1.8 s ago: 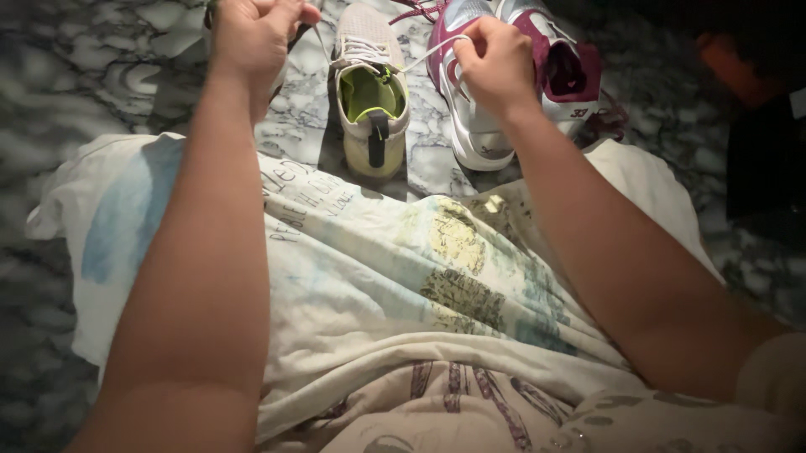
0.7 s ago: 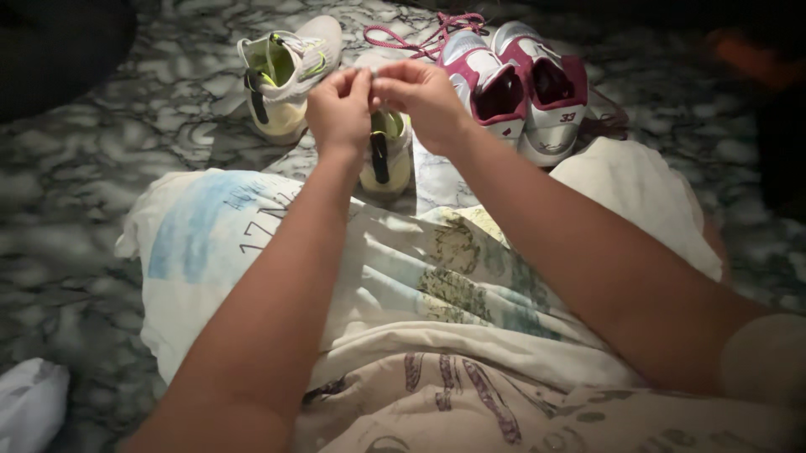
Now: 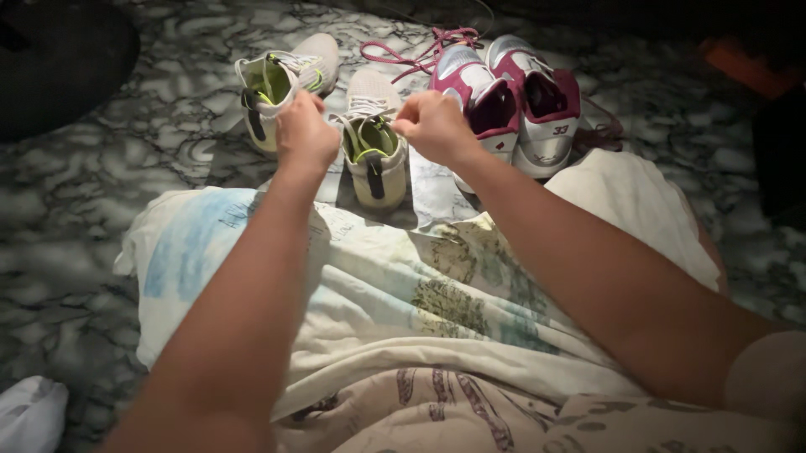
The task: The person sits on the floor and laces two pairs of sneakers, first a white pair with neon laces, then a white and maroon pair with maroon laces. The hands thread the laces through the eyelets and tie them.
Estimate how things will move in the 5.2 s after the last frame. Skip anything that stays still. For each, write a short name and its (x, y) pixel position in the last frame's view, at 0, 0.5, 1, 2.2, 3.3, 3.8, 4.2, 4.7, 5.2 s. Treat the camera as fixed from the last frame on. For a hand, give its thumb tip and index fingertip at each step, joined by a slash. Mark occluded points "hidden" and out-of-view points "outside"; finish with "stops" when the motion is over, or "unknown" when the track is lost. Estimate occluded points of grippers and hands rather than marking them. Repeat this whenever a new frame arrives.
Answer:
white sneaker with neon trim: (374, 138) (374, 131) (372, 113) (309, 59) stops
white sneaker with neon trim: (280, 86) (280, 86) (290, 65) (242, 54) stops
white and maroon sneaker: (479, 103) (479, 103) (479, 103) (463, 86) (422, 108) (419, 91) (413, 86) (427, 94) (460, 108)
maroon shoelace: (419, 53) (419, 53) (419, 53) (407, 26) (427, 22) (450, 18) (452, 20) (456, 5) (465, 49)
left hand: (326, 120)/(322, 102) (368, 127)/(367, 124) (292, 102)/(278, 80) (384, 76)/(387, 73) (440, 97)/(429, 66) (434, 109)/(445, 72) (427, 103)/(441, 69) (439, 70)/(432, 23) (389, 72)/(393, 93)
right hand: (395, 126)/(400, 122) (380, 137)/(370, 138) (371, 179)/(369, 142) (469, 123)/(476, 70) (459, 63)/(460, 65) (464, 54)/(466, 43) (477, 39)/(478, 31) (454, 41)/(450, 37) (582, 16)/(577, 19)

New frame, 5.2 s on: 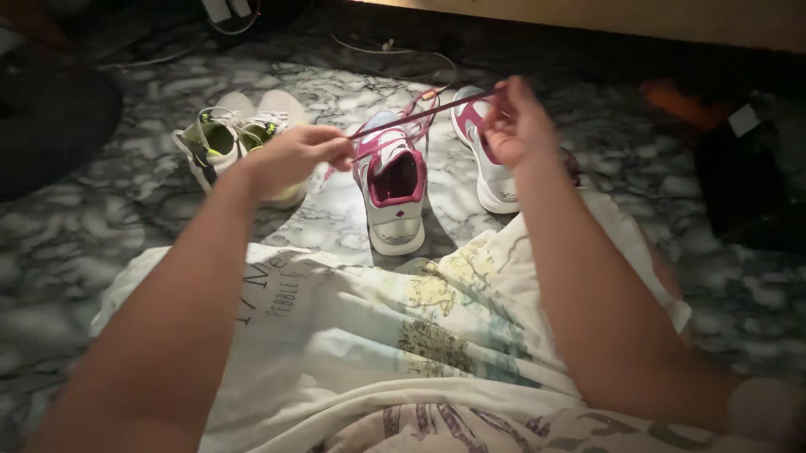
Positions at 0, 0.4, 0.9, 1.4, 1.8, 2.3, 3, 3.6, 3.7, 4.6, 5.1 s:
maroon shoelace: (416, 116) (408, 129) (390, 83) (374, 130) (394, 134) (455, 118) (354, 45) (390, 138) (389, 143) (349, 79) (373, 127)
left hand: (343, 144)/(351, 160) (394, 126)/(393, 131) (296, 80)/(305, 90) (310, 93)/(324, 103) (389, 122)/(385, 135) (298, 64)/(305, 79) (156, 10)/(182, 20) (384, 135)/(381, 152) (382, 136)/(375, 153) (151, 60)/(168, 73) (284, 71)/(296, 76)
right hand: (519, 80)/(516, 82) (412, 133)/(410, 135) (509, 93)/(506, 101) (501, 79)/(489, 85) (436, 105)/(433, 103) (478, 77)/(477, 80) (511, 71)/(507, 74) (393, 113)/(390, 112) (393, 126)/(392, 123) (468, 90)/(473, 91) (457, 109)/(461, 108)

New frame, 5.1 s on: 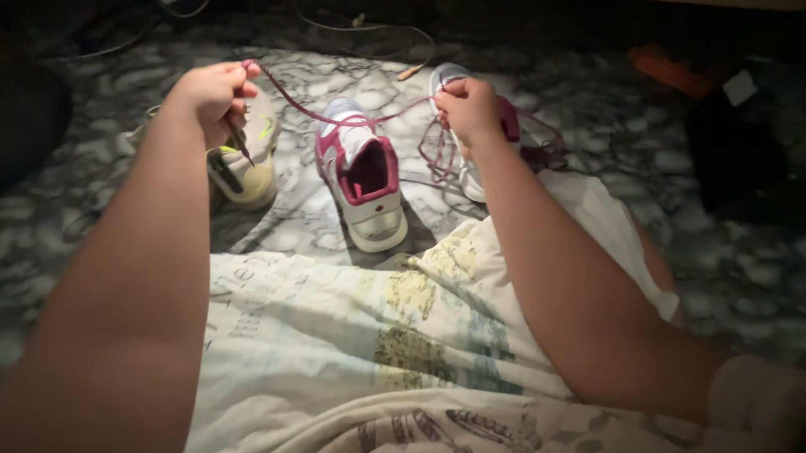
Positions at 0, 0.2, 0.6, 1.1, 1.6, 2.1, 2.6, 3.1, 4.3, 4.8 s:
white and maroon sneaker: (360, 176) (360, 176) (367, 165) (355, 188) (340, 209) (344, 202) (342, 205) (357, 201) (358, 206) (350, 205)
maroon shoelace: (346, 122) (352, 100) (415, 121) (393, 126) (400, 139) (400, 129) (379, 121) (386, 119) (389, 127) (408, 127)
left hand: (240, 68)/(255, 73) (263, 20)/(276, 29) (369, 150)/(374, 129) (361, 165)/(359, 169) (317, 211)/(337, 202) (369, 177)/(373, 170) (373, 185)/(378, 177) (361, 171)/(353, 164) (373, 175)/(363, 175) (357, 171)/(357, 170)
right hand: (435, 95)/(440, 94) (438, 94)/(443, 94) (426, 98)/(431, 92) (409, 142)/(406, 135) (394, 161)/(396, 169) (397, 169)/(400, 172) (398, 170)/(396, 165) (395, 175)/(397, 174) (387, 171)/(385, 164) (378, 177)/(386, 167)

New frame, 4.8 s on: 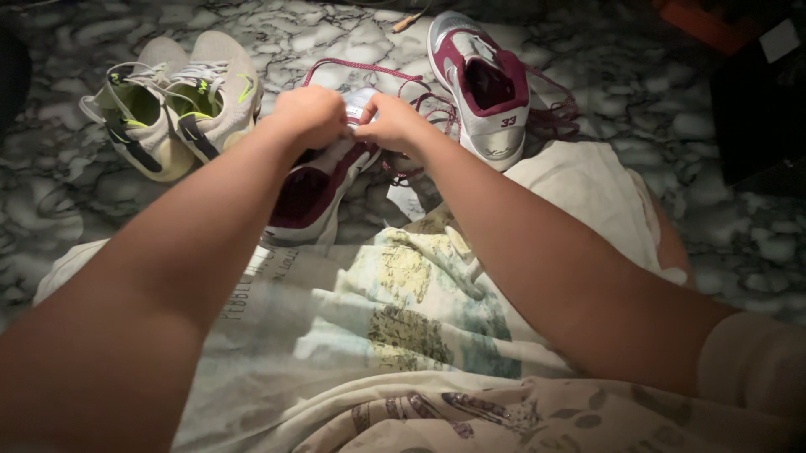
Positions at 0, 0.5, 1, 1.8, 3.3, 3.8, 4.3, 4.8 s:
white and maroon sneaker: (327, 170) (318, 173) (319, 173) (325, 174) (321, 167) (322, 164) (328, 159) (337, 156)
maroon shoelace: (390, 78) (340, 101) (336, 82) (403, 88) (415, 97) (413, 97) (423, 93) (434, 91)
left hand: (336, 130)/(336, 128) (224, 85)/(222, 80) (310, 48)/(303, 47) (330, 130)/(331, 125) (328, 117)/(333, 111) (330, 120)/(333, 114) (346, 101)/(344, 109) (337, 91)/(341, 98)
right hand: (358, 136)/(367, 125) (357, 137)/(368, 130) (344, 62)/(328, 76) (349, 123)/(354, 128) (343, 118)/(349, 114) (346, 117)/(345, 110) (348, 108)/(355, 113) (345, 112)/(353, 111)

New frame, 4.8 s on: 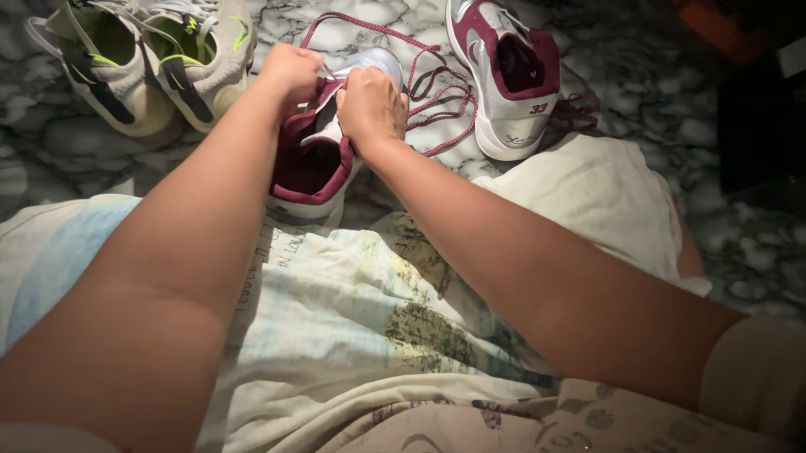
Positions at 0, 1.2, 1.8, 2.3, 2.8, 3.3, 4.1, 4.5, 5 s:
white and maroon sneaker: (327, 138) (313, 127) (345, 138) (351, 137) (349, 143) (354, 144) stops
maroon shoelace: (428, 78) (359, 63) (292, 75) (364, 47) (328, 98) (368, 53) (347, 88) stops
left hand: (321, 62)/(325, 70) outside (73, 5)/outside (313, 90)/(305, 92) (263, 101)/(251, 85) (307, 109)/(298, 102) (306, 107)/(300, 106) (317, 96)/(311, 95) (318, 99)/(310, 95)
right hand: (341, 90)/(349, 90) (338, 110)/(343, 113) (356, 105)/(383, 111) (358, 110)/(378, 116) (368, 114)/(382, 121) (367, 113)/(381, 118) (373, 69)/(382, 86) (370, 73)/(369, 98) (365, 81)/(374, 90)

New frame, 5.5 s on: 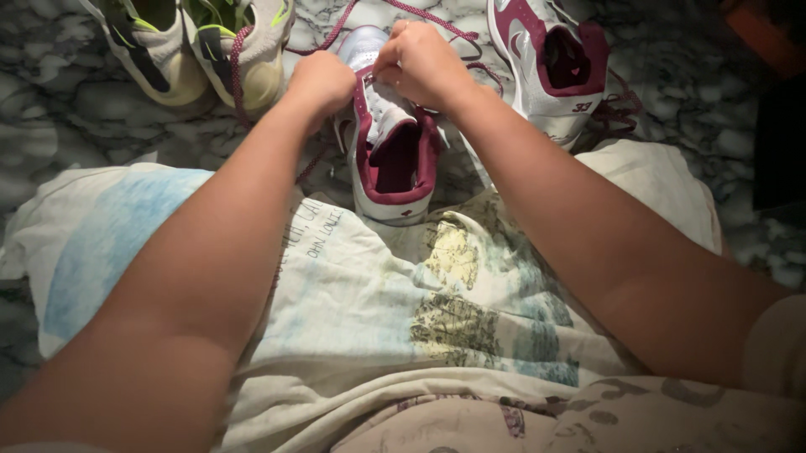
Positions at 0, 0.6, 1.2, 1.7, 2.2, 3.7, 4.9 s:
maroon shoelace: (371, 70) (365, 69) (379, 72) (370, 71) (373, 68) (378, 127) (334, 133)
left hand: (345, 75)/(344, 81) (348, 76)/(340, 84) (352, 79)/(346, 87) (329, 78)/(342, 84) (304, 47)/(309, 63) outside (361, 79)/(350, 89)
right hand: (387, 75)/(375, 70) (375, 92)/(370, 82) (400, 67)/(404, 87) (410, 61)/(421, 97) (449, 13)/(455, 38) outside (355, 120)/(363, 120)

